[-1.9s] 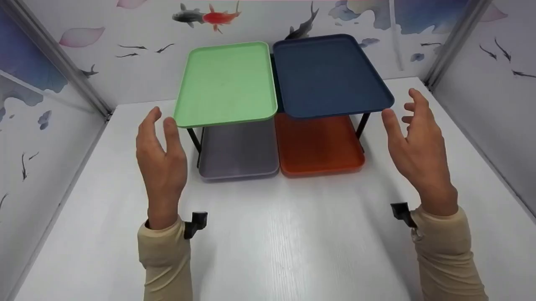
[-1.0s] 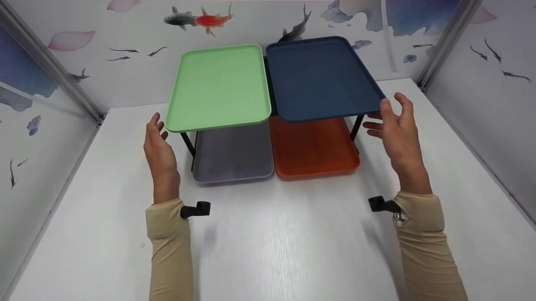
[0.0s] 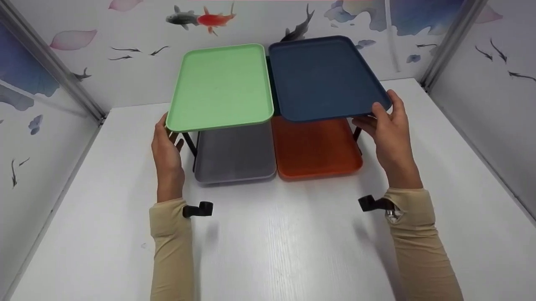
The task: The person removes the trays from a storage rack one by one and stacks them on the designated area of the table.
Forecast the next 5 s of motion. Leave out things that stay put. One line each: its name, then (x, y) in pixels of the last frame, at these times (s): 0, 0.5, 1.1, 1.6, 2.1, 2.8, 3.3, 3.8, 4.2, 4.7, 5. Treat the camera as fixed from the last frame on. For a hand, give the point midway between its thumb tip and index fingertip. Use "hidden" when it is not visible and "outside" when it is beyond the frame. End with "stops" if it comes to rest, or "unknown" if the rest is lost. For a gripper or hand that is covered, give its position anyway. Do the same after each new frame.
dark blue tray: (325, 76) (332, 79) (345, 84) (363, 97) (371, 113) (375, 129) (371, 139) (366, 144) (361, 151) (356, 156) (353, 161)
right hand: (386, 98) (395, 102) (416, 108) (442, 121) (453, 136) (463, 148) (459, 149) (457, 150) (452, 151) (448, 152) (443, 153)

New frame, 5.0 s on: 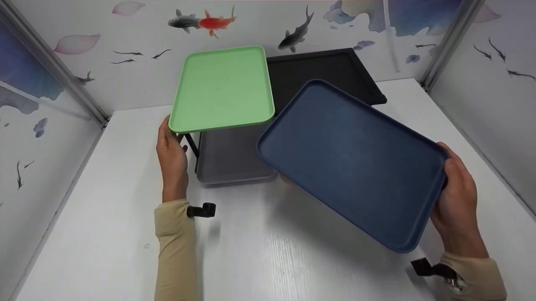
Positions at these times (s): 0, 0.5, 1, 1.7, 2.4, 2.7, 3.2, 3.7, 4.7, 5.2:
dark blue tray: (353, 160) (347, 167) (343, 172) (337, 179) (337, 183) (333, 189) (327, 197) (322, 204) (315, 216) (314, 219)
right hand: (443, 150) (435, 152) (431, 153) (423, 155) (420, 156) (416, 158) (406, 160) (398, 162) (384, 168) (379, 169)

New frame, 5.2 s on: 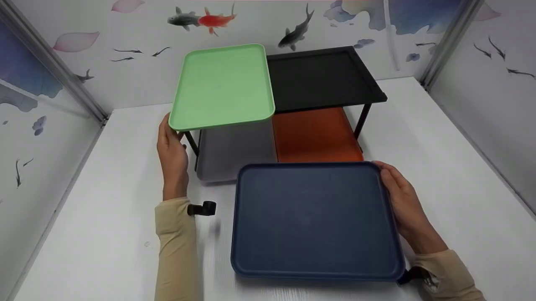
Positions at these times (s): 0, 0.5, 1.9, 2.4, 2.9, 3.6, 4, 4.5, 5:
dark blue tray: (314, 217) (310, 220) (309, 226) (308, 226) (306, 226) (305, 227) stops
right hand: (379, 167) (373, 168) (365, 173) (363, 178) (361, 180) (364, 182) (365, 182) (365, 183) (369, 175)

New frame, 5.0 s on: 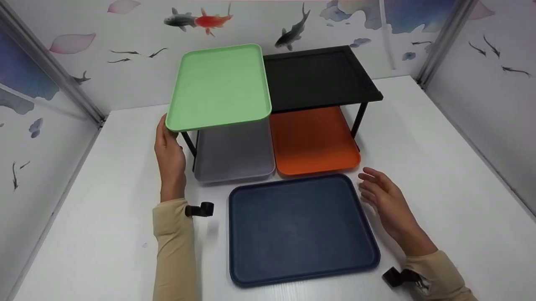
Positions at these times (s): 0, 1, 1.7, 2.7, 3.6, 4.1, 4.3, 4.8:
light green tray: (219, 86) (219, 86) (220, 86) (228, 85) (245, 87) (290, 84) (306, 85) (349, 85)
right hand: (366, 174) (304, 115) (271, 104) (276, 102) (308, 108) (360, 111) (378, 109) (422, 113)

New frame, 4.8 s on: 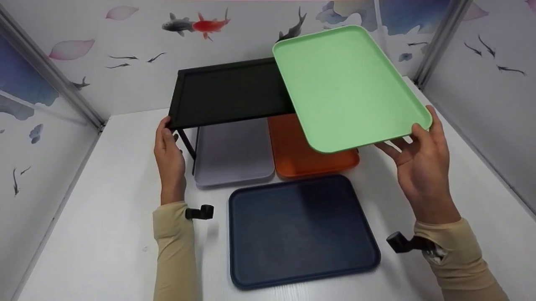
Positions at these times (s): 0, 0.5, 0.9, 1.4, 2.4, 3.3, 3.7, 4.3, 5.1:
light green tray: (345, 86) (370, 99) (376, 105) (377, 110) (372, 119) (363, 132) (358, 140) (351, 151) (343, 161)
right hand: (418, 113) (439, 127) (450, 133) (454, 136) (453, 138) (445, 138) (444, 137) (437, 140) (429, 141)

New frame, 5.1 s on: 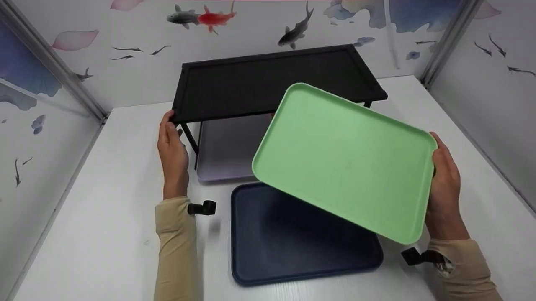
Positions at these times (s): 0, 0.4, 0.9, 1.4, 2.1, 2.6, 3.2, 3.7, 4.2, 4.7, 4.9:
light green tray: (348, 159) (342, 165) (337, 170) (334, 175) (328, 186) (325, 196) (321, 202) (320, 206) (319, 210) (317, 213) (316, 214)
right hand: (436, 141) (430, 143) (424, 144) (418, 145) (407, 147) (398, 150) (390, 153) (385, 155) (381, 157) (377, 159) (375, 160)

